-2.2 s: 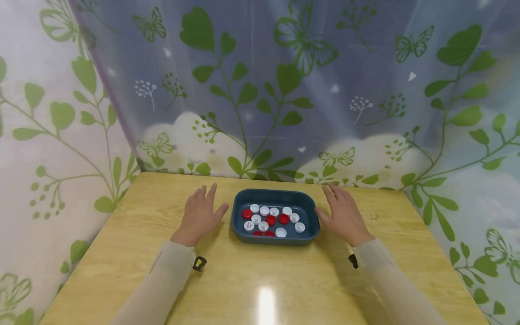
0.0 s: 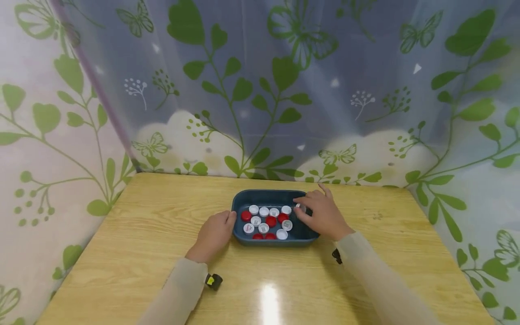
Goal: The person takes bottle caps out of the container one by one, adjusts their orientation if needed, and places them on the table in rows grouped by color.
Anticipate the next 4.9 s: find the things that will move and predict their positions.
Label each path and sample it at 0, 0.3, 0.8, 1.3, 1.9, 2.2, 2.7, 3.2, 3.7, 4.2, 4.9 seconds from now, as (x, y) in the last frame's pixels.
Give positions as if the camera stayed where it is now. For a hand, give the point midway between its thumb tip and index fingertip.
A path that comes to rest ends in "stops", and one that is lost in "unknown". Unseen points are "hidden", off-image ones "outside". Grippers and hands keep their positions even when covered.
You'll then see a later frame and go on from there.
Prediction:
white bottle cap with QR code: (297, 206) (275, 241) (240, 278) (242, 276) (235, 274) stops
white bottle cap with QR code: (287, 225) (287, 225) (287, 225) (287, 225) (287, 225) (287, 225) (287, 225) (290, 224) (290, 223) (289, 205) (249, 275)
left hand: (235, 216) (240, 210) (244, 223) (244, 218) (244, 217) (244, 217) (245, 217) (245, 217) (245, 218) (245, 217) (241, 212)
right hand: (291, 205) (268, 237) (238, 275) (242, 276) (239, 269) (256, 235) (293, 223) (288, 223) (288, 223) (285, 207) (250, 271)

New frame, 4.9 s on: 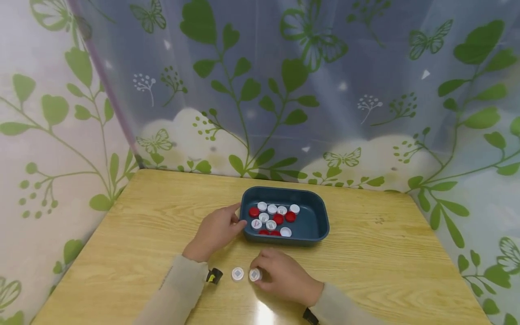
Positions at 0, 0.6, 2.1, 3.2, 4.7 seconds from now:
white bottle cap with QR code: (271, 225) (271, 225) (271, 225) (275, 215) (278, 274)
right hand: (254, 271) (253, 270) (270, 220) (272, 216) (273, 271)

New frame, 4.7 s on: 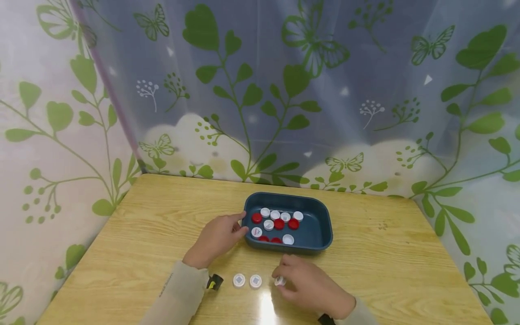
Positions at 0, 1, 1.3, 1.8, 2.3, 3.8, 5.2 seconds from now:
white bottle cap with green logo: (288, 239) (288, 239) (288, 239) (288, 239) (288, 239) (286, 238) (292, 225)
right hand: (274, 277) (272, 278) (272, 278) (273, 278) (274, 272) (283, 238) (287, 225)

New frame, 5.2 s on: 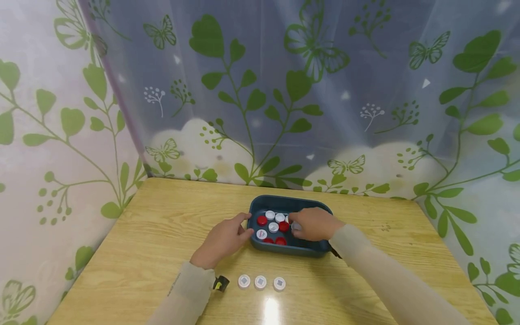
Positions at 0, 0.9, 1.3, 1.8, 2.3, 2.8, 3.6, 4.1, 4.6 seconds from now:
white bottle cap with green logo: (296, 227) (297, 271) (299, 278) (299, 283) stops
right hand: (290, 226) (294, 269) (296, 275) (296, 281) (296, 281) (295, 282) (295, 208) (286, 207) (299, 220)

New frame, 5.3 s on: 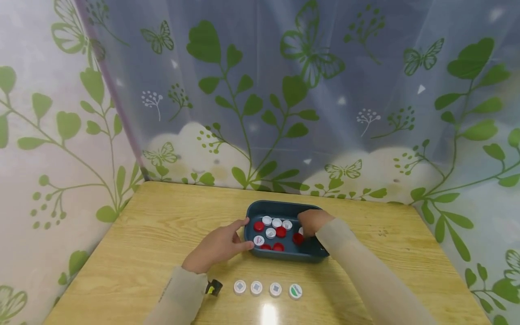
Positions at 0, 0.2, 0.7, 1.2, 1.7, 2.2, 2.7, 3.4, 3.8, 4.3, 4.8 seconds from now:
plain white bottle cap: (301, 231) (297, 233) (288, 222) (309, 275) (319, 295) stops
right hand: (302, 229) (299, 231) (287, 224) (304, 273) (312, 292) (311, 290) (311, 290) (298, 213) (288, 219) (286, 224) (288, 220)

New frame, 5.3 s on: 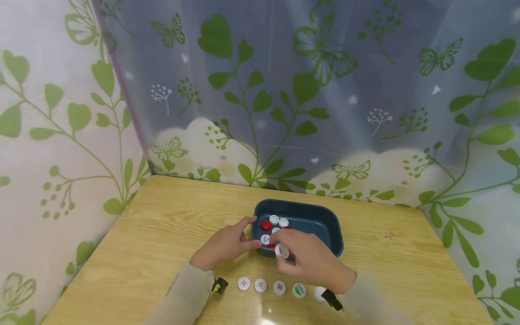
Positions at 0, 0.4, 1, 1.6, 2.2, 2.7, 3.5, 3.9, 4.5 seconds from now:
white bottle cap with QR code: (281, 251) (252, 319) (244, 316) (239, 312) (238, 311) stops
white bottle cap: (275, 230) (275, 230) (275, 230) (275, 230) (275, 230) (275, 230) (276, 235) (277, 235) (275, 244)
right hand: (273, 246) (248, 316) (242, 312) (243, 311) (239, 307) (274, 216) (276, 231) (275, 232) (270, 244)

